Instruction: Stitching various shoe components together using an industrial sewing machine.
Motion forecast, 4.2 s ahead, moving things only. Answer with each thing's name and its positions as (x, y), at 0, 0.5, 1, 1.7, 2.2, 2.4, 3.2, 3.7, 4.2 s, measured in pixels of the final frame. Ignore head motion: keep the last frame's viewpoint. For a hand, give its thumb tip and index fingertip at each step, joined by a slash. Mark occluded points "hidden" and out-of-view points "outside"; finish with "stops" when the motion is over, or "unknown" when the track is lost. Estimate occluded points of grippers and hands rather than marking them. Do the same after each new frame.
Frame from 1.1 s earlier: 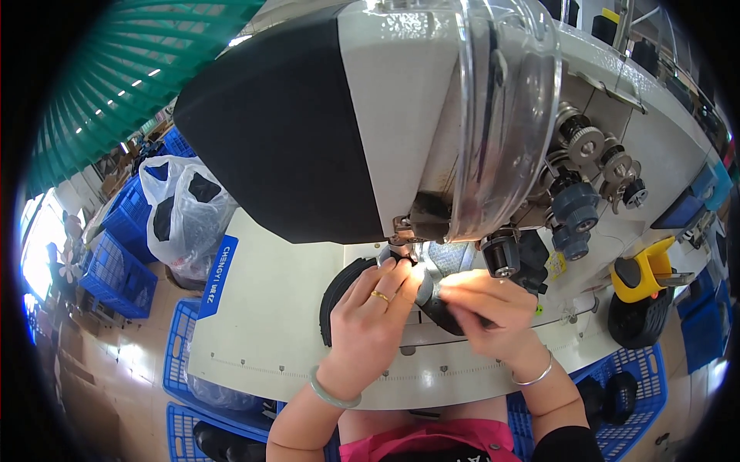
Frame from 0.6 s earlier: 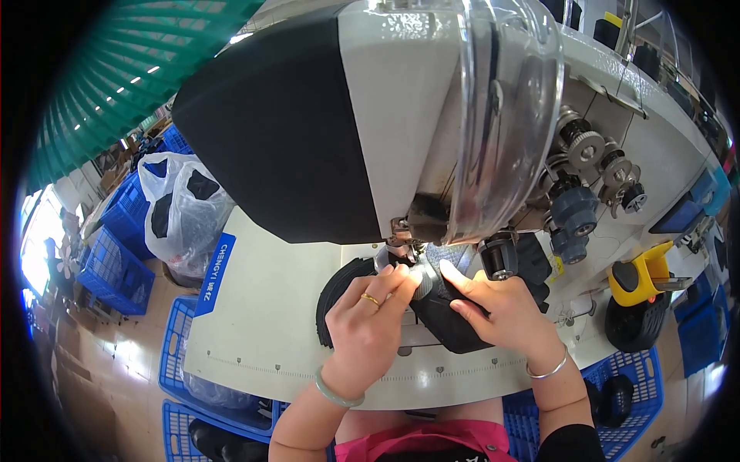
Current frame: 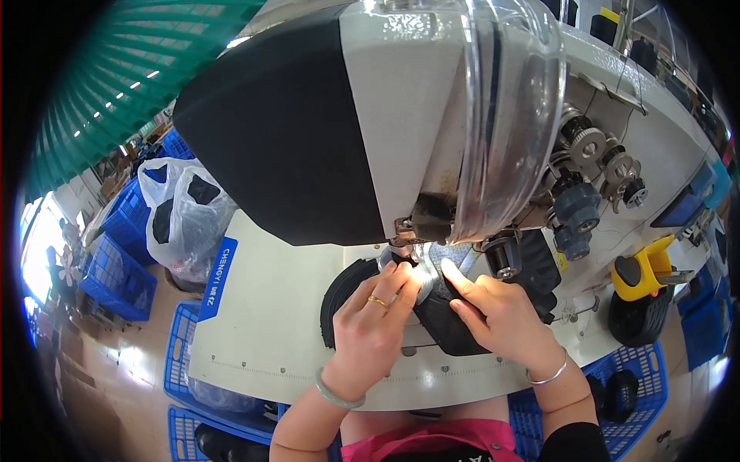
black shoe upper with gray lining: (443, 303) (440, 302) (437, 302) (437, 300) (433, 296) stops
left hand: (398, 303)/(414, 278) (397, 297)/(414, 275) (398, 287)/(409, 273) (397, 294)/(416, 279) (396, 281)/(408, 267) (396, 286)/(410, 272) (393, 281)/(411, 267) (403, 280)/(410, 269) (394, 277)/(409, 267)
right hand: (456, 306)/(447, 269) (452, 308)/(445, 269) (451, 299)/(444, 261) (451, 296)/(446, 256) (444, 295)/(450, 286) (442, 296)/(450, 286) (440, 291)/(444, 253) (439, 288)/(455, 299) (440, 285)/(460, 299)

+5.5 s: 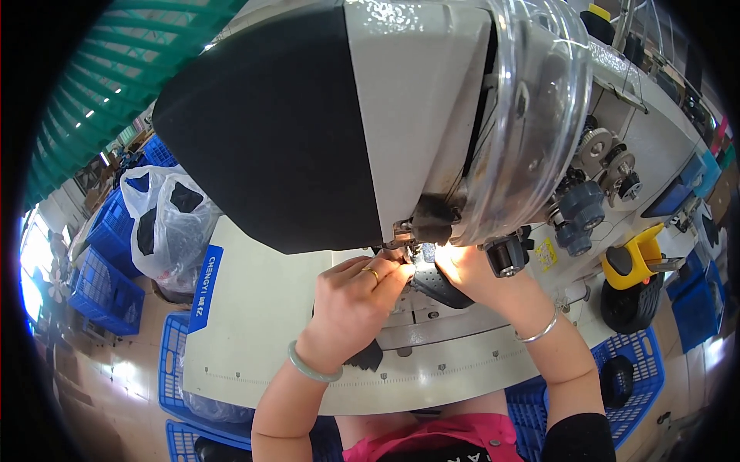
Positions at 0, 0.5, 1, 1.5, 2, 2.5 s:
black shoe upper with gray lining: (432, 277) (423, 269) (419, 265) (424, 260) (345, 250) (242, 236)
left hand: (392, 281)/(405, 271) (396, 289)/(399, 273) (408, 302)/(407, 276) (409, 299)/(405, 271) (367, 242)/(366, 220) (227, 198)/(219, 183)
right hand: (443, 251)/(453, 254) (448, 293)/(435, 263) (446, 290)/(433, 258) (444, 272)/(428, 252) (449, 266)/(441, 253) (446, 295)/(432, 278)

